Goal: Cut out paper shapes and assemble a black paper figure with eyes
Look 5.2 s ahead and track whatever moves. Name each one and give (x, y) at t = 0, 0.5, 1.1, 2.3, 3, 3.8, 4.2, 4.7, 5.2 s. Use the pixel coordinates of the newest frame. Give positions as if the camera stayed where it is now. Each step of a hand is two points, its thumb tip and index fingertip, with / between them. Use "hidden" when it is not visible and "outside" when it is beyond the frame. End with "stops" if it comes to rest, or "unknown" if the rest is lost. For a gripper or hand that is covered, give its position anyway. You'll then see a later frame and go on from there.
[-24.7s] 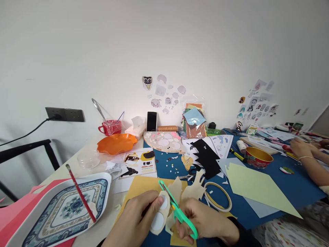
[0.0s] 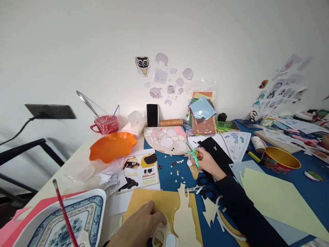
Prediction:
green scissors: (194, 154) (196, 154) (194, 160) (183, 168) (182, 170) stops
small beige paper piece with white oval: outside (172, 246) (180, 167) (169, 157) (170, 157) (175, 161) (175, 160) (176, 162) (176, 164)
right hand: (190, 161)/(193, 153) (192, 160)/(193, 153) (188, 169)/(188, 160) (180, 174)/(180, 181) (179, 179)/(181, 182) (181, 181)/(181, 183) (180, 181)/(183, 186) (180, 183)/(185, 187) (180, 186)/(184, 188)

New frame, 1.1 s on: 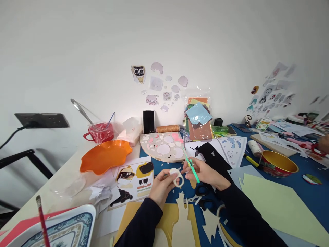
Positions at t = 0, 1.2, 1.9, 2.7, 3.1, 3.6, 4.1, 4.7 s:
green scissors: (192, 168) (181, 177) (179, 180) (180, 179) (180, 180) (181, 181) stops
small beige paper piece with white oval: (176, 177) (164, 167) (165, 167) (170, 171) (170, 170) (171, 172) (171, 175) (173, 174)
left hand: (176, 172)/(175, 173) (168, 167)/(169, 171) (170, 168)/(172, 172) (175, 170)/(174, 183) (174, 171)/(173, 183) (176, 172)/(172, 186) (175, 172)/(171, 185) (174, 171)/(169, 184)
right hand: (186, 178)/(186, 168) (177, 184)/(178, 191) (177, 190)/(179, 192) (178, 192)/(179, 195) (177, 192)/(182, 198) (178, 195)/(183, 198) stops

